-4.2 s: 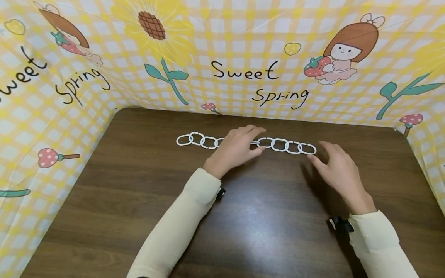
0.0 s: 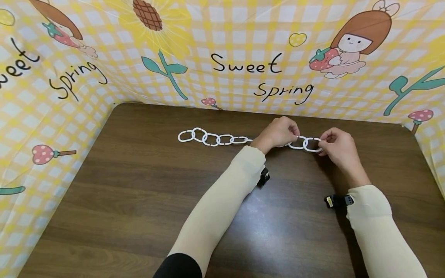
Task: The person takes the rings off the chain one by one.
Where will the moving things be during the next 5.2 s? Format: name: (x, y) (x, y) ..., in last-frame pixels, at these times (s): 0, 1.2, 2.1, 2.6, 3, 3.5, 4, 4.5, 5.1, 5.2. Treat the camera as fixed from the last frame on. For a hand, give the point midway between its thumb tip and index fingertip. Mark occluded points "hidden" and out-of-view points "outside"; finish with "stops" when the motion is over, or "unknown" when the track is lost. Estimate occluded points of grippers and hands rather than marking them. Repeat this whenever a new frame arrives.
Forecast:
white plastic ring: (314, 144) (312, 144) (309, 144) (308, 143) (308, 144) (309, 144) (309, 145) (315, 143) (322, 141) (325, 140)
right hand: (311, 142) (307, 137) (304, 135) (304, 136) (304, 136) (304, 136) (304, 136) (311, 135) (320, 134) (322, 134)

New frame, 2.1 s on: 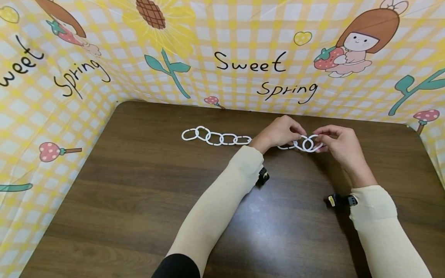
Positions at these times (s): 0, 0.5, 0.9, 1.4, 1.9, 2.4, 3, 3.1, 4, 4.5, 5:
white plastic ring: (312, 144) (311, 143) (311, 144) (312, 144) (313, 144) (318, 143) (326, 141) (328, 140) (348, 135) (351, 137) (352, 138)
right hand: (307, 135) (308, 135) (307, 135) (307, 135) (308, 135) (314, 135) (324, 134) (326, 134) (346, 131) (349, 132) (351, 135)

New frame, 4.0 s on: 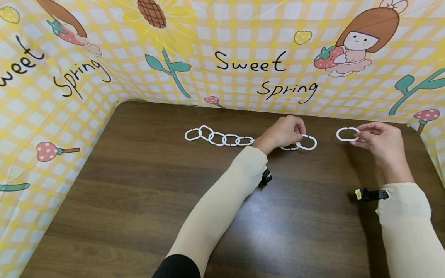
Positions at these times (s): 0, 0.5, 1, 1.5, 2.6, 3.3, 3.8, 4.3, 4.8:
right hand: (346, 131) (349, 132) (351, 135) (353, 136) (345, 132) (326, 132) (315, 136) (305, 140) (302, 140)

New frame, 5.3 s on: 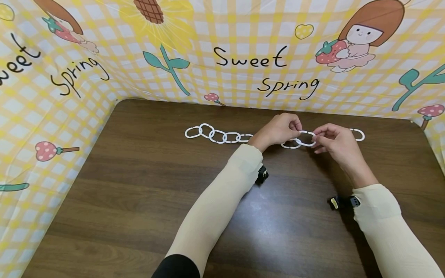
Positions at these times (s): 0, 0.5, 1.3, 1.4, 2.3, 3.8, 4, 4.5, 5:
white plastic ring: (305, 139) (306, 138) (306, 137) (306, 137) (307, 140) (306, 146) (305, 146) (303, 147) (299, 149)
left hand: (291, 133) (285, 132) (279, 140) (279, 140) (280, 137) stops
right hand: (304, 137) (304, 137) (304, 136) (304, 136) (303, 137) (301, 140) (301, 141) (298, 141) (294, 142)

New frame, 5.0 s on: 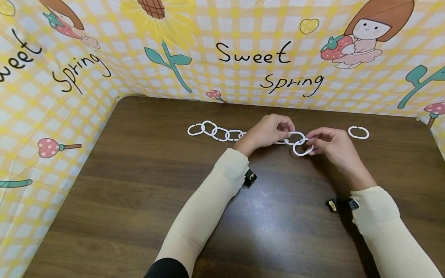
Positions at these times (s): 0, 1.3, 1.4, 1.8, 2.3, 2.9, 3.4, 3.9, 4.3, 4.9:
white plastic ring: (302, 148) (299, 149) (299, 149) (299, 149) (298, 149) (297, 149) (297, 153) (305, 152) (329, 144) (354, 145)
right hand: (297, 140) (295, 141) (295, 141) (295, 142) (294, 143) (296, 147) (295, 150) (302, 148) (326, 140) (351, 139)

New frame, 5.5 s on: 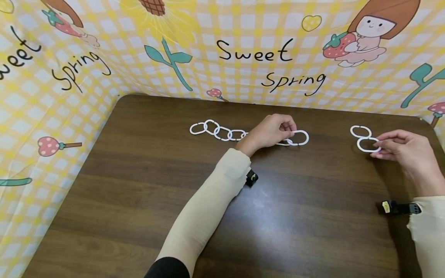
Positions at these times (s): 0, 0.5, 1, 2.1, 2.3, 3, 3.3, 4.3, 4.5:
right hand: (367, 140) (369, 142) (368, 140) (360, 133) (348, 131) (319, 133) (312, 135) (297, 136) (296, 135)

